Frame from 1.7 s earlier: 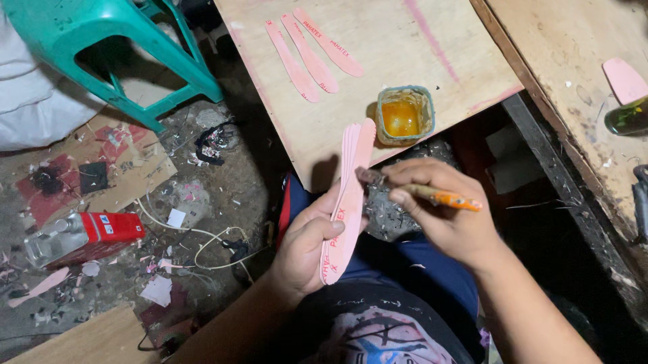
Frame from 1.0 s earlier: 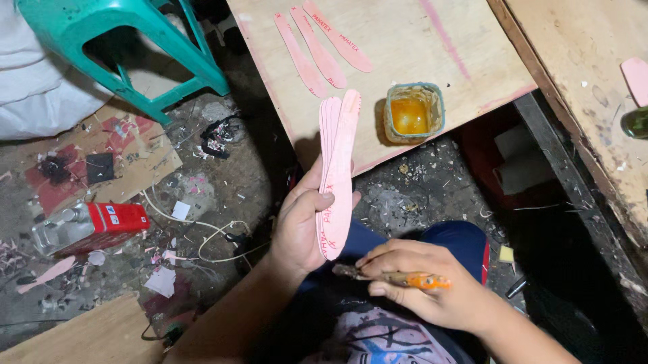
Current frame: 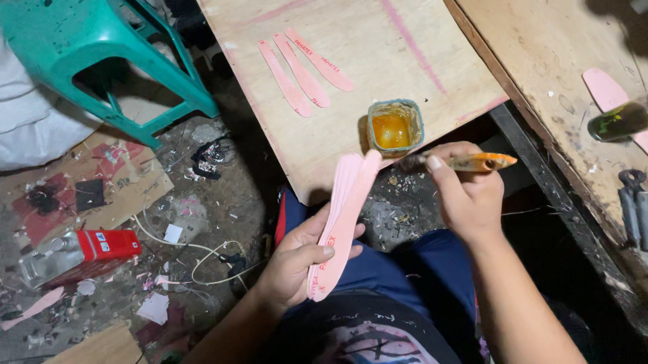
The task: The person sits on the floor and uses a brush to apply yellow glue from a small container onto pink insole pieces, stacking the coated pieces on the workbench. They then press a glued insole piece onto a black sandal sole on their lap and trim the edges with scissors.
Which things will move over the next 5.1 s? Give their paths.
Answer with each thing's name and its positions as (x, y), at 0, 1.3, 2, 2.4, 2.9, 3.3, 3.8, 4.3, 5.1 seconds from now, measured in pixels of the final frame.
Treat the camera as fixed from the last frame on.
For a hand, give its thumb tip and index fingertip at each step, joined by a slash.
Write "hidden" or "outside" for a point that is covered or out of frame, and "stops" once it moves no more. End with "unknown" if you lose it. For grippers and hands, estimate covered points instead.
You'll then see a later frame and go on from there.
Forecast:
orange-handled glue brush: (461, 162) (443, 169) (389, 212) (419, 146) (385, 27) (372, 51) (425, 81) (408, 120) (400, 241)
stack of pink insole strips: (335, 222) (333, 218) (311, 204) (308, 210) (282, 221) (278, 220) (269, 205) (298, 249) (328, 251)
pink insole strip: (347, 224) (346, 234) (334, 177) (336, 125) (335, 36) (329, 45) (337, 51) stops
pink insole strip: hidden hidden (314, 204) (312, 210) (285, 220) (281, 219) (271, 205) (300, 249) (330, 251)
left hand: (332, 252)/(345, 199) (328, 233)/(351, 218) (329, 222)/(330, 192) (316, 216)/(321, 198) (282, 221)/(295, 207) (272, 218)/(287, 205) (262, 212)/(283, 193) (289, 234)/(314, 211) (326, 258)/(346, 201)
right hand: (429, 162)/(427, 156) (412, 182)/(406, 177) (367, 222)/(362, 216) (385, 161)/(382, 150) (367, 48)/(368, 44) (373, 72)/(376, 73) (399, 88)/(405, 84) (400, 130)/(405, 118) (371, 235)/(375, 223)

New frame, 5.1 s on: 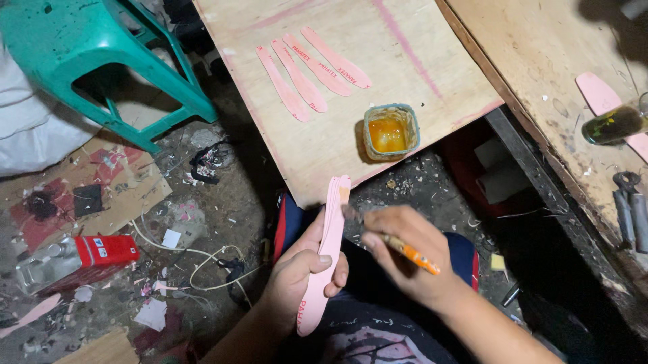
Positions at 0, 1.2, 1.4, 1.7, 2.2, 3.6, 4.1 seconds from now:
orange-handled glue brush: (397, 245) (381, 243) (391, 219) (392, 209) (410, 120) (378, 248) (404, 210)
stack of pink insole strips: (326, 255) (321, 237) (323, 236) (322, 232) (311, 217) (322, 209) (331, 215)
pink insole strip: (328, 255) (326, 238) (328, 237) (326, 235) (314, 217) (328, 197) (339, 206)
left hand: (324, 262)/(344, 205) (322, 266)/(341, 193) (324, 267)/(345, 202) (319, 263)/(339, 201) (309, 248)/(316, 199) (329, 252)/(336, 206) (331, 243)/(345, 218)
right hand: (369, 239)/(373, 227) (357, 249)/(358, 235) (363, 227)/(365, 213) (362, 212)/(364, 200) (401, 127)/(404, 119) (356, 261)/(356, 247) (378, 220)/(381, 206)

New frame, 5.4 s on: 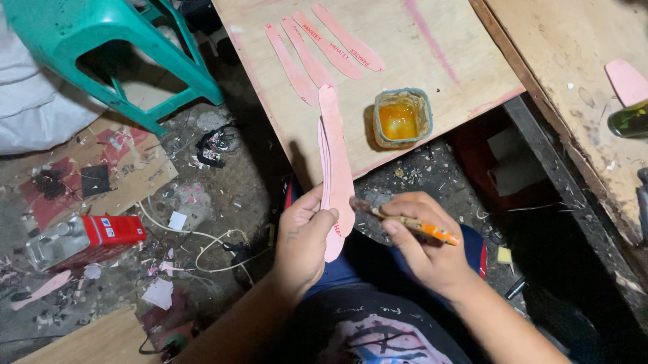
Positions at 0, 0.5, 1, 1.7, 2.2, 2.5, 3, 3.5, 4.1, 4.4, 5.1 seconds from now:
orange-handled glue brush: (409, 222) (401, 235) (407, 191) (432, 48) (428, 101) (419, 108) (429, 179) (413, 189) (426, 191) (403, 197) (384, 225)
stack of pink insole strips: (328, 187) (322, 184) (328, 203) (291, 213) (307, 219) (304, 226) (322, 229) (329, 240) (323, 210) (332, 213) (330, 201)
pink insole strip: (337, 172) (330, 166) (338, 151) (383, 37) stops
pink insole strip: hidden hidden (328, 203) (291, 213) (307, 219) (304, 226) (323, 229) (330, 240) (326, 210) (336, 213) (334, 201)
left hand: (336, 213)/(344, 183) (333, 206)/(338, 175) (338, 206)/(342, 185) (282, 202)/(297, 194) (293, 202)/(310, 187) (289, 206)/(312, 194) (317, 233)/(340, 189) (322, 249)/(351, 203) (305, 215)/(336, 179) (325, 253)/(345, 189) (315, 227)/(344, 186)
right hand: (390, 226)/(389, 215) (379, 247)/(381, 244) (384, 207)/(379, 205) (422, 63)/(422, 68) (417, 107)/(421, 100) (408, 117)/(415, 115) (412, 186)/(413, 170) (389, 191)/(394, 178) (404, 202)/(406, 183) (380, 205)/(382, 192) (361, 235)/(362, 221)

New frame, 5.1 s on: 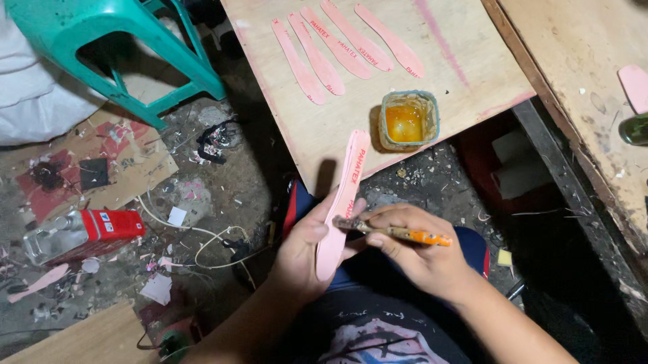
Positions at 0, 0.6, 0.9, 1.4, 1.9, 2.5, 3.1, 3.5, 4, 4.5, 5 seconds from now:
orange-handled glue brush: (395, 233) (414, 236) (402, 253) (426, 239) (419, 247) (397, 256) (434, 208) (442, 192) (430, 284) (435, 262) (453, 249)
stack of pink insole strips: (339, 205) (332, 190) (334, 185) (345, 193) (349, 195) (340, 200) (356, 220) (364, 228) (339, 206) (361, 229) (369, 240)
pink insole strip: (343, 205) (334, 190) (336, 185) (345, 194) (349, 196) (341, 201) (361, 220) (371, 229) (348, 218) (385, 246) (388, 216)
left hand: (323, 232)/(353, 190) (277, 189)/(342, 162) (289, 190)/(341, 157) (337, 215)/(359, 171) (340, 223)/(363, 181) (325, 208)/(350, 170) (345, 244)/(373, 194) (348, 254)/(379, 209) (337, 234)/(352, 184) (376, 250)/(379, 207) (383, 232)/(384, 200)
right hand: (371, 242)/(373, 228) (396, 251)/(395, 235) (377, 260)/(377, 247) (402, 241)/(402, 228) (393, 249)/(393, 239) (375, 259)/(370, 244) (407, 205)/(408, 192) (414, 199)/(415, 185) (402, 285)/(398, 268) (417, 277)/(410, 258) (416, 258)/(408, 246)

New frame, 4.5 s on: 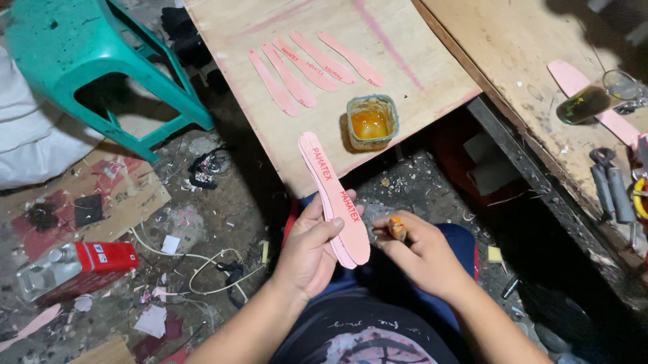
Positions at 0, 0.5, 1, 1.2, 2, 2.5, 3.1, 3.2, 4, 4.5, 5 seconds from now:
orange-handled glue brush: (397, 230) (414, 219) (464, 114) (453, 102) (461, 119) (392, 106) (408, 121) (415, 144) (402, 180) (376, 117) (400, 121)
stack of pink insole strips: (327, 204) (335, 213) (317, 210) (312, 216) (309, 213) (305, 215) (303, 220) (307, 219) (319, 226) (313, 200) (312, 196)
pink insole strip: (335, 197) (336, 182) (407, 80) (403, 84) (403, 91) stops
left hand: (341, 220)/(342, 185) (346, 203)/(346, 178) (309, 200)/(324, 190) (300, 206)/(316, 195) (297, 204)/(314, 194) (292, 193)/(315, 184) (300, 200)/(311, 177) (306, 202)/(317, 178) (317, 214)/(342, 188) (303, 209)/(318, 173) (303, 224)/(319, 168)
right hand: (383, 244)/(376, 230) (383, 231)/(376, 224) (440, 116)/(439, 111) (433, 107)/(432, 105) (441, 118)/(437, 120) (380, 111)/(384, 98) (400, 120)/(397, 117) (392, 153)/(391, 144) (377, 178)/(380, 169) (365, 127)/(369, 118) (383, 129)/(383, 123)

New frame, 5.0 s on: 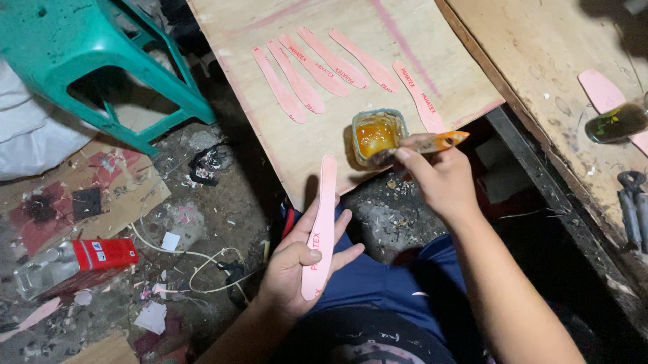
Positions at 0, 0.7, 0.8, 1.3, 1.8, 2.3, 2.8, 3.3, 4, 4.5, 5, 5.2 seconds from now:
orange-handled glue brush: (420, 146) (383, 237) (385, 232) (391, 247) (420, 213) (424, 226) (394, 133) (390, 230) (395, 243) (391, 243) (413, 191) (401, 219)
stack of pink insole strips: (322, 229) (332, 229) (330, 220) (327, 222) (348, 232) (321, 215) (299, 223) (292, 196) (307, 197) (337, 227) (349, 251) (346, 250)
left hand: (312, 263)/(330, 193) (326, 257)/(341, 195) (296, 234)/(333, 196) (312, 236)/(329, 188) (345, 261)/(360, 204) (320, 232)/(328, 204) (305, 240)/(304, 217) (308, 218)/(307, 190) (321, 226)/(329, 204) (334, 254)/(328, 200) (342, 276)/(343, 209) (339, 277)/(338, 208)
right hand: (402, 154)/(401, 145) (360, 250)/(359, 239) (362, 244)/(360, 229) (374, 266)/(371, 251) (388, 217)/(388, 202) (398, 230)/(398, 215) (382, 142)/(392, 134) (367, 241)/(366, 233) (371, 251)/(374, 241) (367, 250)/(373, 237) (383, 190)/(391, 178) (379, 220)/(382, 205)

